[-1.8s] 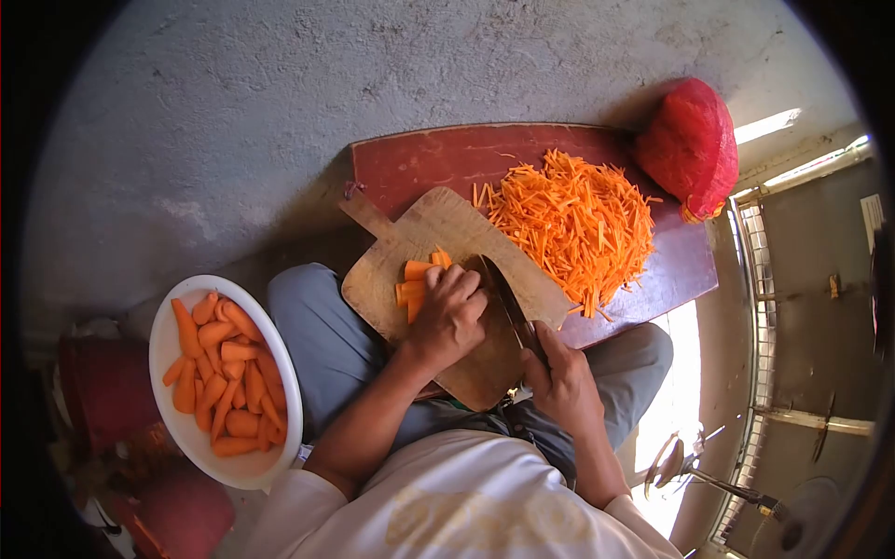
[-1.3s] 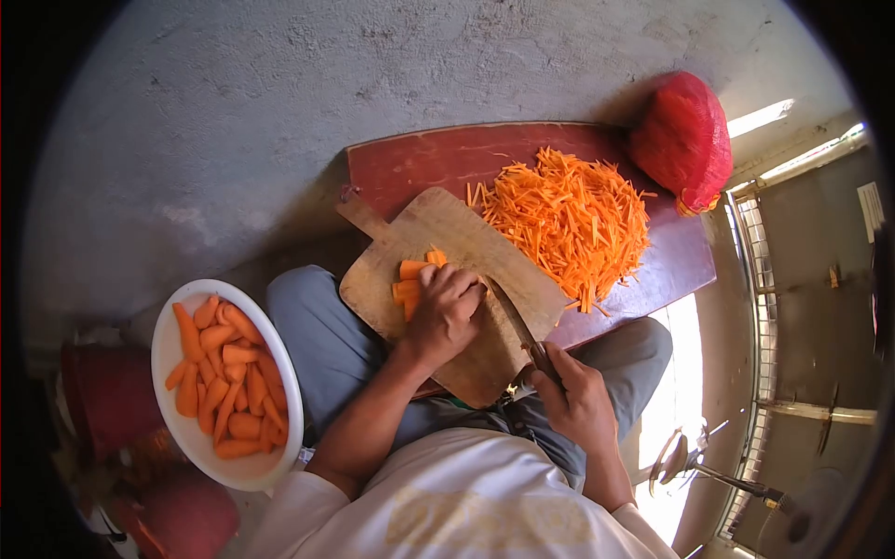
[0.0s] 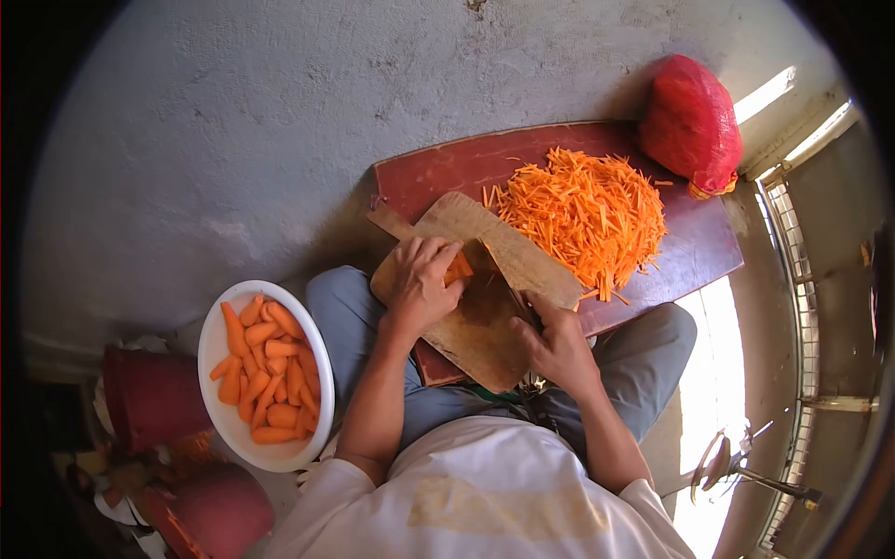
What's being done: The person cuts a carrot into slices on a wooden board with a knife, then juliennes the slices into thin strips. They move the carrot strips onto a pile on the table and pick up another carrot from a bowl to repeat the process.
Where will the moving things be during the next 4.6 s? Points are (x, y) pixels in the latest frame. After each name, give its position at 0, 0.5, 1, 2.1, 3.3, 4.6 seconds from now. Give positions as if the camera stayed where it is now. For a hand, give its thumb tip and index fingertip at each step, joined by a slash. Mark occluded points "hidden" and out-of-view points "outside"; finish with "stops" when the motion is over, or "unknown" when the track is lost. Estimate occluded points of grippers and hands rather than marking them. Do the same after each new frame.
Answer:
dark-bladed kitchen knife: (509, 288) (519, 309) (507, 304) (493, 283) (491, 295) (484, 275)
left hand: (463, 281)/(457, 245) (494, 299)/(488, 287) (477, 308)/(482, 301) (474, 303)/(489, 295) (477, 305)/(487, 294) (470, 300)/(478, 294)
right hand: (519, 318)/(521, 292) (538, 348)/(540, 325) (523, 352)/(527, 325) (509, 329)/(509, 299) (503, 335)/(504, 309) (504, 315)/(508, 290)

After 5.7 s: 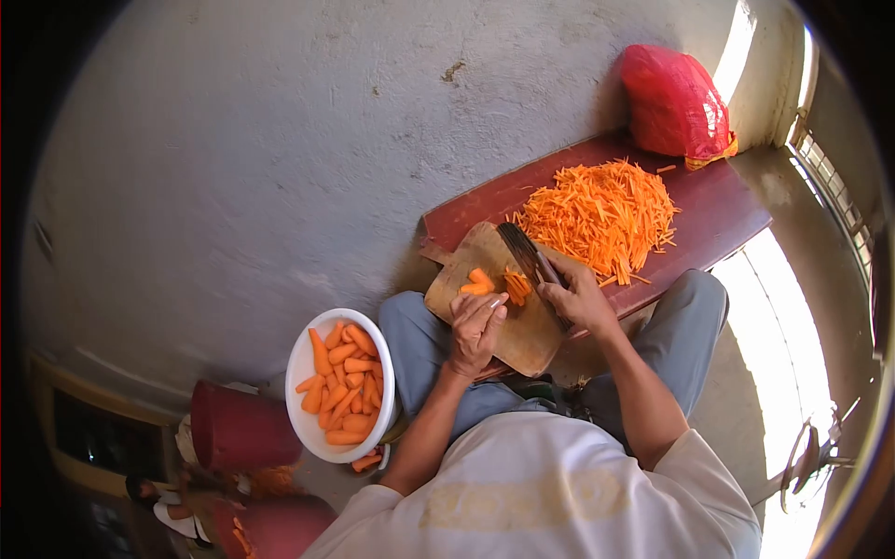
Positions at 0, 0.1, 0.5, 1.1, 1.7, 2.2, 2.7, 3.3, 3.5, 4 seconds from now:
dark-bladed kitchen knife: (530, 261) (528, 267) (538, 273) (537, 271) (537, 268) (540, 259) (527, 301) (534, 298) (569, 255) (545, 256)
stack of carrot slices: (477, 284) (477, 284) (477, 284) (477, 284) (477, 284) (478, 279) (482, 284) (484, 284) (494, 283) (505, 290)
small bunch of thin carrot strips: (517, 286) (517, 286) (517, 286) (517, 286) (517, 286) (517, 286) (515, 275) (525, 267) hidden hidden
left hand: (503, 309)/(503, 295) (499, 312)/(503, 301) (481, 287)/(495, 273) (490, 288)/(502, 276) (498, 288)/(508, 272) (508, 307)/(505, 266) (488, 292)/(472, 254) (488, 285)/(474, 251) (500, 292)/(486, 254) (511, 298)/(506, 273)
right hand: (543, 286)/(537, 268) (541, 288)/(538, 273) (546, 279)/(536, 265) (553, 281)/(546, 269) (549, 277)/(546, 275) (559, 268)/(550, 265) (551, 323)/(546, 302) (555, 312)/(557, 299) (578, 275)/(582, 261) (560, 285)/(564, 268)

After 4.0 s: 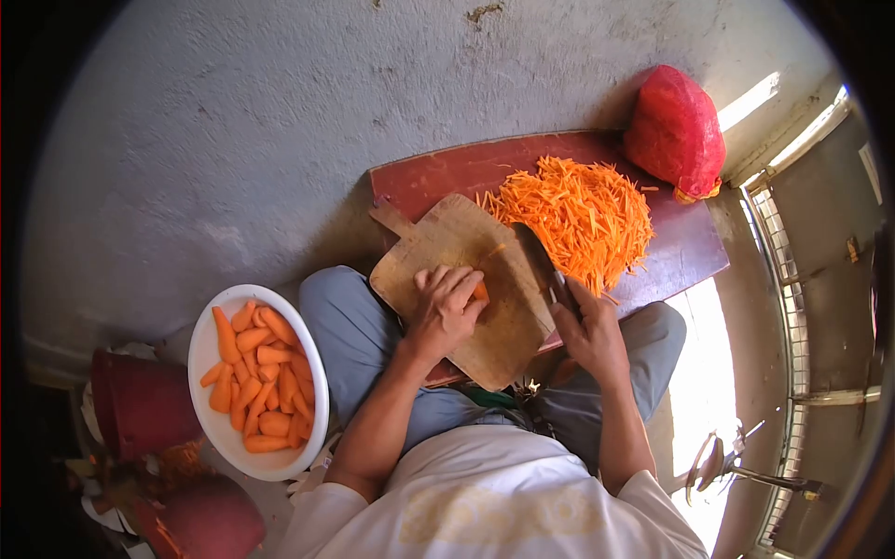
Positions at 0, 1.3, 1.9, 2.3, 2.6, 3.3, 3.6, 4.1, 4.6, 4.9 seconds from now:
dark-bladed kitchen knife: (543, 270) (503, 300) (496, 293) (489, 292) (485, 286) (485, 286) (473, 277) (480, 284) (487, 293) (488, 297)
stack of carrot slices: (470, 288) (445, 284) (442, 282) (435, 283) (434, 281) stops
left hand: (481, 303)/(482, 274) (475, 295)/(480, 280) (462, 305)/(473, 288) (462, 306)/(470, 296) (467, 305)/(473, 295) (471, 296)/(473, 294) (472, 297)/(470, 300) (468, 305)/(465, 302) (466, 302)/(472, 293) (471, 306)/(473, 293)
right hand: (558, 309)/(560, 287) (518, 343)/(522, 312) (514, 338)/(514, 307) (506, 334)/(507, 299) (506, 331)/(507, 299) (509, 329)/(504, 300) (495, 318)/(492, 287) (501, 320)/(501, 287) (510, 335)/(510, 312) (513, 342)/(512, 311)

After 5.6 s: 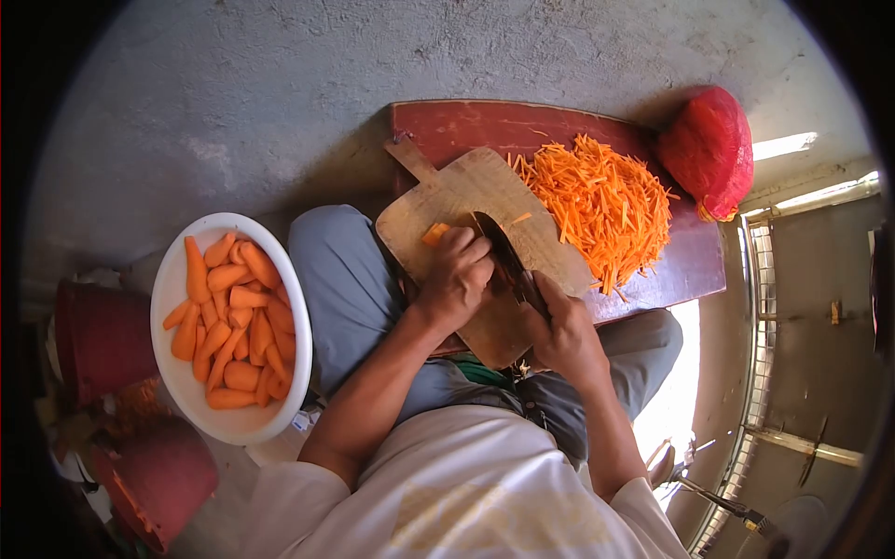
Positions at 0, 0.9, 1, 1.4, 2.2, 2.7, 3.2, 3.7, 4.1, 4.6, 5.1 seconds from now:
dark-bladed kitchen knife: (509, 261) (505, 250) (513, 229) (547, 247) (566, 260) (545, 306) (545, 306) (569, 253) (531, 284) stops
stack of carrot slices: (443, 238) (443, 239) (445, 239) (467, 260) (481, 255) (481, 251) (482, 256) (492, 255) (465, 246) stops
small bunch of thin carrot strips: (509, 264) (509, 264) (509, 264) (509, 264) (561, 261) (580, 247) stops
left hand: (490, 278)/(487, 272) (490, 275)/(493, 269) (491, 269)/(496, 267) (460, 242)/(467, 229) (481, 266)/(485, 244) (483, 259)/(487, 236) (481, 256)/(482, 242) (495, 269)/(499, 257) (489, 277)/(500, 270) (489, 280)/(502, 272) (494, 272)/(502, 265)
right hand: (528, 310)/(530, 282) (521, 293)/(526, 262) (528, 281)/(535, 249) (562, 287)/(564, 260) (581, 308)/(583, 284) (576, 349)/(572, 328) (578, 341)/(573, 325) (584, 286)/(587, 265) (547, 335)/(556, 299) (549, 331)/(554, 304) (550, 340)/(555, 310)

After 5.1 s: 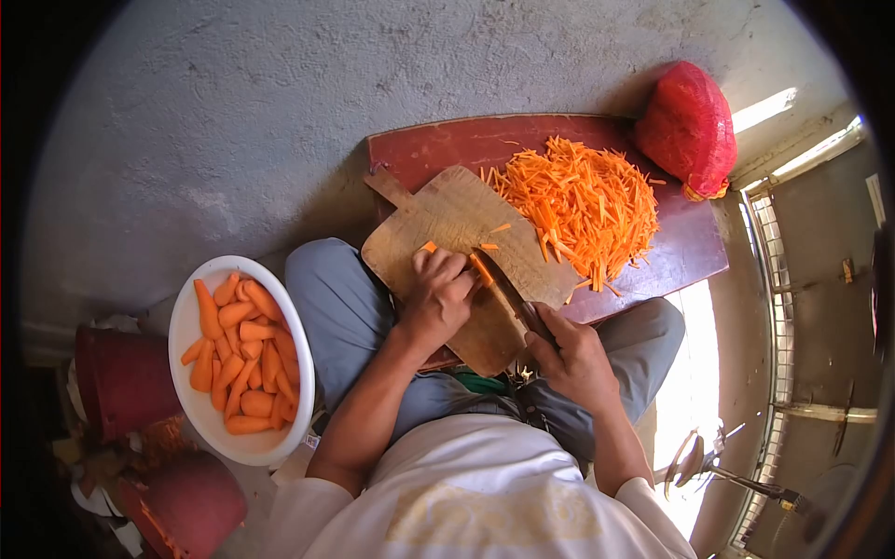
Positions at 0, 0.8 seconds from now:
dark-bladed kitchen knife: (506, 293) (488, 278)
right hand: (531, 342)/(533, 312) (510, 320)/(509, 289)

